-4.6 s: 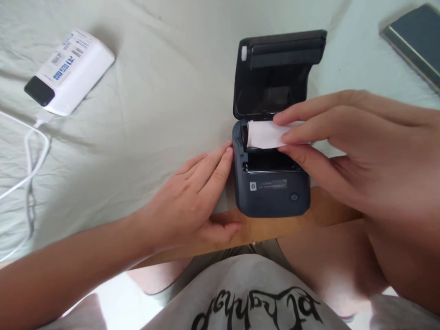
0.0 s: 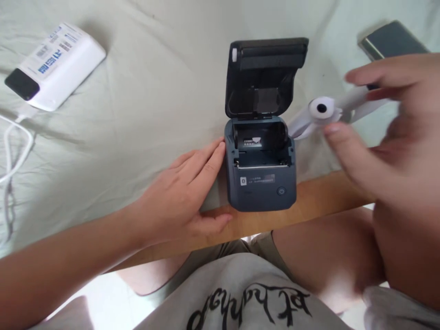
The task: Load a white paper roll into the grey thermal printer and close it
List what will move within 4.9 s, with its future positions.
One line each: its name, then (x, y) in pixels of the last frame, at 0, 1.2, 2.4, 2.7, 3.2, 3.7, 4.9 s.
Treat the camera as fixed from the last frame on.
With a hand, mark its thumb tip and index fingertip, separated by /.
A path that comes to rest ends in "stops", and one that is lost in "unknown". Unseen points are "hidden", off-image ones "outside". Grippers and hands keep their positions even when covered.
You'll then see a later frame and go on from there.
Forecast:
thick white paper roll with narrow core: (313, 117) (266, 137) (264, 182) (264, 182) (264, 182) (264, 182) (361, 86)
left hand: (222, 204)/(233, 141) (222, 209)/(232, 142) (215, 206)/(250, 198) (219, 206)/(238, 144) (219, 209)/(233, 142) (226, 214)/(228, 138) (225, 205)/(234, 145)
right hand: (300, 136)/(310, 86) (266, 135)/(272, 149) (307, 121)/(304, 109) (265, 153)/(259, 124) (302, 140)/(276, 115) (268, 172)/(271, 109) (323, 112)/(326, 101)

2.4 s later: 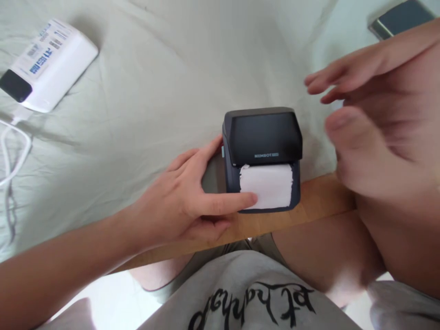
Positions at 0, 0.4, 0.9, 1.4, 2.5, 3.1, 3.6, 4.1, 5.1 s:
thin white paper roll with wide core: (379, 90) (379, 90) (379, 90) (379, 90) (379, 90) (379, 90) (375, 85) (297, 129) (262, 155)
thick white paper roll with narrow core: (266, 182) (266, 181) (266, 181) (266, 181) (379, 71) (309, 105) stops
left hand: (216, 206)/(252, 198) (219, 207)/(237, 142) (219, 210)/(232, 140) (226, 214)/(227, 136) (226, 205)/(234, 143) (221, 204)/(231, 137) (226, 207)/(232, 139) (224, 206)/(230, 137) (220, 205)/(252, 187)
right hand: (314, 114)/(310, 101) (266, 150)/(260, 120) (308, 136)/(279, 109) (270, 171)/(273, 103) (333, 104)/(335, 91) (300, 130)/(311, 79) (326, 105)/(368, 60) (297, 132)/(275, 113) (285, 114)/(277, 72)

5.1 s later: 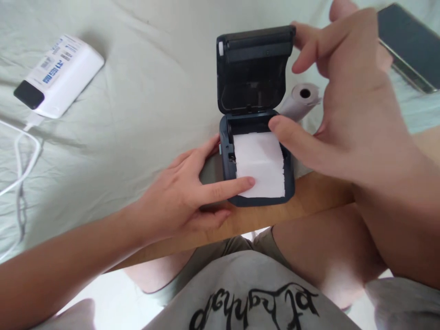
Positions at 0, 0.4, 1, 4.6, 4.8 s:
thin white paper roll with wide core: (258, 151) (372, 80) stops
left hand: (220, 202)/(250, 183) (221, 202)/(250, 178) (212, 189)/(237, 151) (220, 205)/(229, 138) (222, 205)/(227, 138)
right hand: (275, 111)/(268, 75) (318, 143)/(274, 143) unknown

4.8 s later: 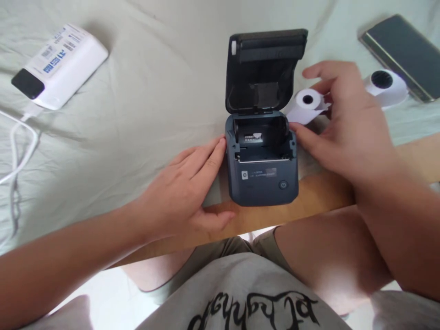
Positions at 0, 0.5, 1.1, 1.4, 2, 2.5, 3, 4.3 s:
thick white paper roll with narrow core: (304, 107) (312, 119) (266, 123) (265, 125) (261, 136) (261, 152) (264, 178) (313, 113)
left hand: (222, 205)/(232, 138) (226, 205)/(235, 139) (221, 208)/(234, 137) (223, 209)/(236, 139) (227, 208)/(235, 135) (219, 202)/(249, 182) (216, 203)/(249, 192) (225, 211)/(234, 138)
right hand: (286, 132)/(291, 79) (290, 136)/(287, 105) (278, 127)/(269, 135) (292, 127)/(281, 105) (276, 137)/(269, 117) (305, 123)/(283, 102) (306, 117)/(284, 94) (282, 162)/(259, 104)

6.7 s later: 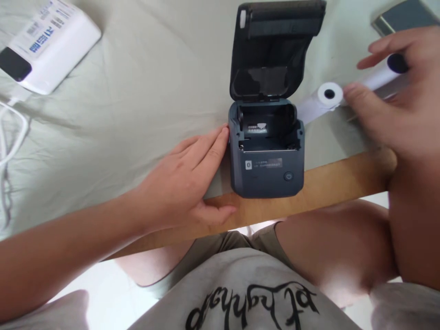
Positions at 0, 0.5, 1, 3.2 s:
thin white paper roll with wide core: (382, 77) (343, 86) (292, 97) (273, 168)
left hand: (223, 200)/(237, 129) (223, 200)/(237, 130) (221, 203)/(239, 129) (226, 195)/(250, 138)

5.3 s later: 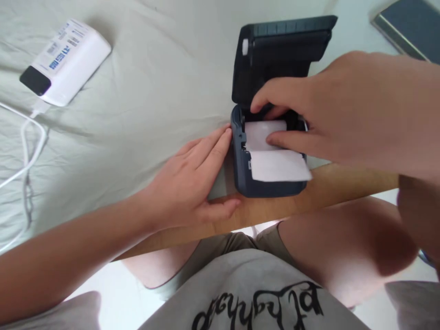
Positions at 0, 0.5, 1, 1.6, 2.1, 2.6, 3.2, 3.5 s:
thin white paper roll with wide core: (267, 138) (328, 105) (421, 55) (403, 71) stops
thick white paper roll with narrow core: (322, 101) (322, 101) (322, 101) (322, 101) (321, 115) (308, 93) (274, 137) (273, 139)
left hand: (231, 195)/(240, 131) (232, 193)/(238, 130) (232, 191)/(239, 130) (233, 191)/(238, 128) (233, 191)/(236, 129) (232, 192)/(237, 127) (234, 195)/(238, 122) (227, 190)/(257, 153)

